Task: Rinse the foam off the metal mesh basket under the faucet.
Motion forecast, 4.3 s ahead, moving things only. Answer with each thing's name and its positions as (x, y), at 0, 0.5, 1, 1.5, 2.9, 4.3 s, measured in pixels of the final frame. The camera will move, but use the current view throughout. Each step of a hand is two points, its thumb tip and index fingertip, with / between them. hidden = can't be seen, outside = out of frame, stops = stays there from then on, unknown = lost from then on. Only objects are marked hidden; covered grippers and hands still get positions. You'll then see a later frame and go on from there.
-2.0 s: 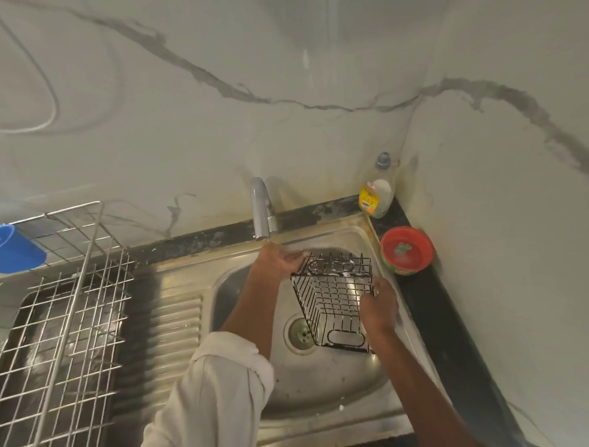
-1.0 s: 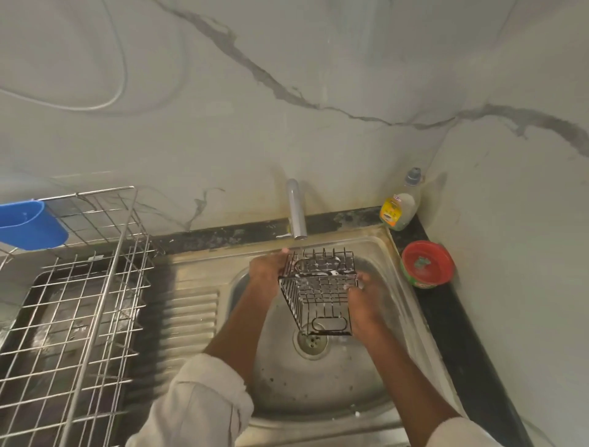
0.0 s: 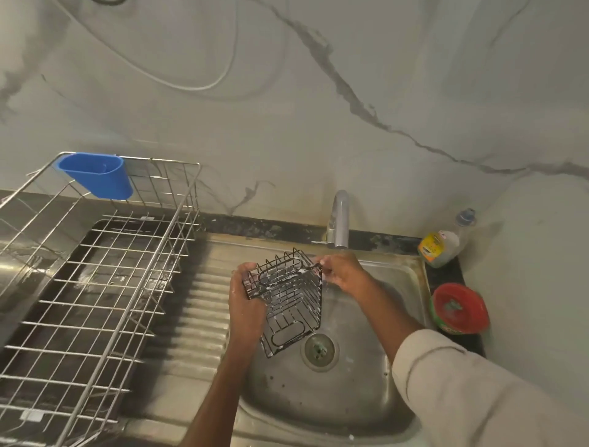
black wire mesh basket: (286, 300) (288, 305) (295, 312) (329, 315) (342, 301) (374, 315)
left hand: (260, 300)/(257, 268) (265, 292)/(261, 273) (274, 300)/(271, 274) (321, 274)/(332, 257) (322, 263)/(321, 261) (348, 247)/(357, 265)
right hand: (323, 263)/(320, 262) (331, 275)/(321, 274) (308, 262)/(304, 256) (355, 297)/(361, 293) (354, 276)/(348, 290) (395, 299)/(387, 302)

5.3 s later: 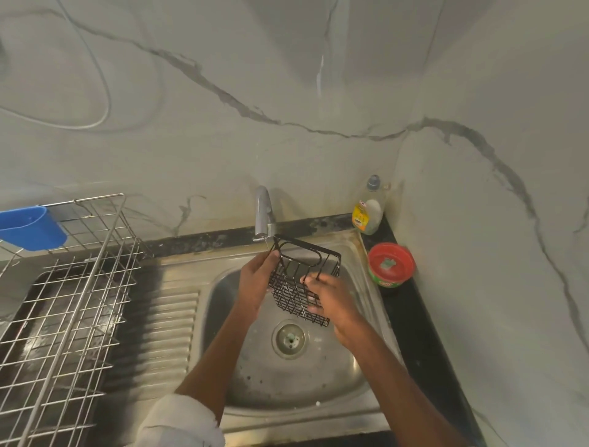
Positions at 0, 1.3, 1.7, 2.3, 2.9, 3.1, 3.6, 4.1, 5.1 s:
black wire mesh basket: (302, 279) (274, 289) (266, 295) (262, 306) (254, 295) (244, 301) (249, 293) (250, 288) (275, 296)
left hand: (277, 249)/(282, 255) (242, 249)/(264, 256) (242, 273)/(254, 268) (231, 299)/(241, 289) (273, 329)/(234, 298) (257, 336)/(220, 303) (248, 326)/(218, 287) (239, 317)/(216, 279) (240, 300)/(237, 255)
right hand: (307, 277)/(301, 278) (291, 273)/(280, 286) (288, 276)/(277, 288) (282, 282)/(269, 293) (263, 280)/(250, 287) (277, 268)/(272, 258) (278, 254)/(270, 241) (278, 248)/(271, 243) (303, 266)/(303, 266)

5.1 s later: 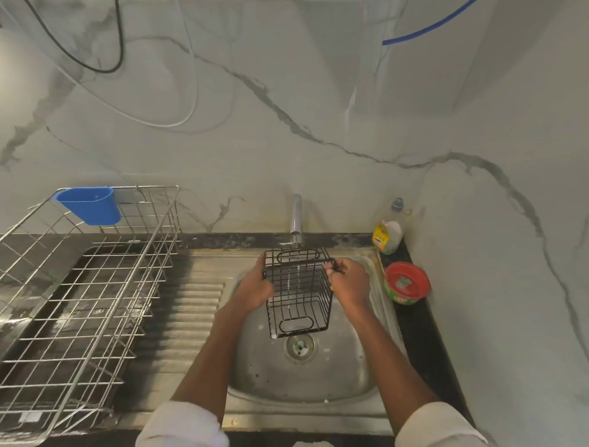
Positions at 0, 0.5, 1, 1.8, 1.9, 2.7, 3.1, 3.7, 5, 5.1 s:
black wire mesh basket: (298, 292) (287, 288) (293, 288) (316, 287) (318, 286) (317, 288) (321, 286) (323, 298) (323, 282) (328, 279)
left hand: (267, 291)/(268, 252) (251, 285)/(255, 250) (259, 286)/(268, 253) (295, 264)/(293, 257) (296, 262)/(294, 256) (286, 258)/(291, 255) (297, 250)/(305, 246) (295, 292)/(300, 265) (298, 314)/(290, 300) (300, 307)/(292, 298)
right hand: (328, 268)/(327, 268) (318, 267)/(317, 267) (323, 278)/(326, 243) (338, 273)/(333, 275) (338, 274)/(334, 278) (333, 277)/(347, 259) (319, 286)/(348, 257) (311, 276)/(349, 258) (315, 278)/(357, 253) (322, 279)/(363, 254)

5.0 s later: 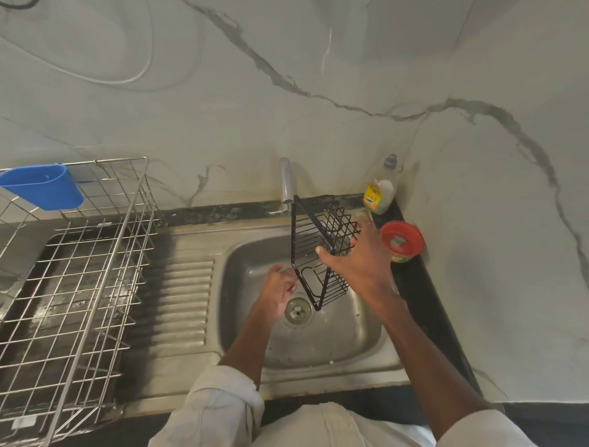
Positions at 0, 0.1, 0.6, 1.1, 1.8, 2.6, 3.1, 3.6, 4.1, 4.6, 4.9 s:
black wire mesh basket: (323, 251) (327, 247) (337, 237) (336, 233) (330, 235) (321, 227) (330, 239) (297, 258) (278, 260) (255, 254) (252, 259)
left hand: (296, 284)/(285, 270) (297, 276)/(287, 267) (285, 244)/(288, 242) (285, 231)/(288, 226) (281, 243)/(280, 233) (271, 251)/(279, 242) (290, 263)/(298, 258) (257, 240)/(280, 249) (273, 275)/(248, 242) (268, 272)/(230, 249) (266, 276)/(227, 254)
right hand: (315, 249)/(356, 217) (323, 248)/(362, 218) (353, 237)/(386, 233) (354, 258)/(383, 231) (359, 261)/(371, 219) (357, 237)/(367, 203) (356, 249)/(360, 206) (323, 246)/(323, 212) (299, 231)/(286, 216) (275, 217)/(264, 209) (283, 221)/(265, 210)

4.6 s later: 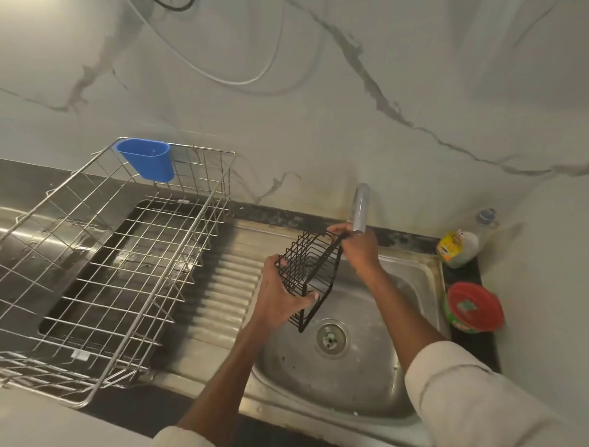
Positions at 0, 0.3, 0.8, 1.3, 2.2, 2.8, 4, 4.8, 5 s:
black wire mesh basket: (308, 274) (304, 278) (326, 301) (339, 307) (362, 315) (353, 302) (371, 309) (358, 319) (353, 310)
left hand: (317, 297)/(286, 261) (314, 300)/(282, 265) (339, 306)/(303, 272) (308, 263)/(306, 282) (326, 275)/(340, 313) (319, 267)/(326, 292) (337, 261)/(354, 287) (320, 263)/(334, 291) (318, 263)/(330, 280)
right hand: (338, 241)/(329, 230) (345, 247)/(330, 232) (362, 276)/(357, 253) (374, 287)/(366, 294) (383, 280)/(382, 287) (381, 273)/(377, 280) (406, 284)/(418, 272) (393, 292)/(393, 281) (390, 283)/(389, 276)

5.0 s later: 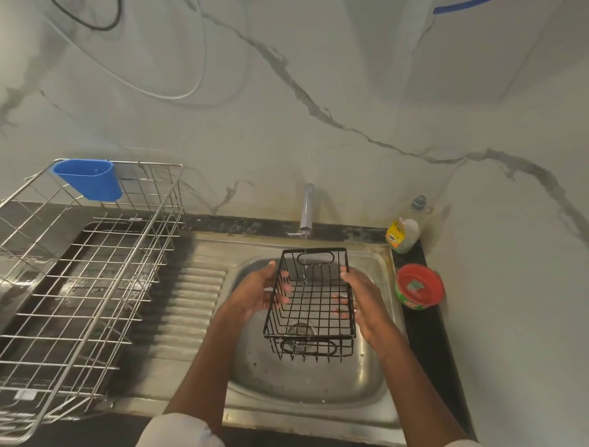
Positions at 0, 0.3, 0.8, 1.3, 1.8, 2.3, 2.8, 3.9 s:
black wire mesh basket: (310, 303) (302, 301) (293, 294) (305, 298) (303, 300) (289, 295) (328, 295) (336, 272)
left hand: (273, 263)/(287, 278) (263, 262)/(275, 271) (250, 257)/(264, 268) (270, 257)/(281, 269) (266, 255)/(276, 270) (258, 254)/(269, 267) (297, 244)/(319, 261) (303, 278)/(305, 275)
right hand: (339, 272)/(340, 266) (330, 270)/(330, 271) (318, 261)/(312, 267) (335, 262)/(333, 264) (332, 266)/(329, 268) (320, 268)/(317, 266) (335, 292)/(346, 275) (353, 294)/(365, 261)

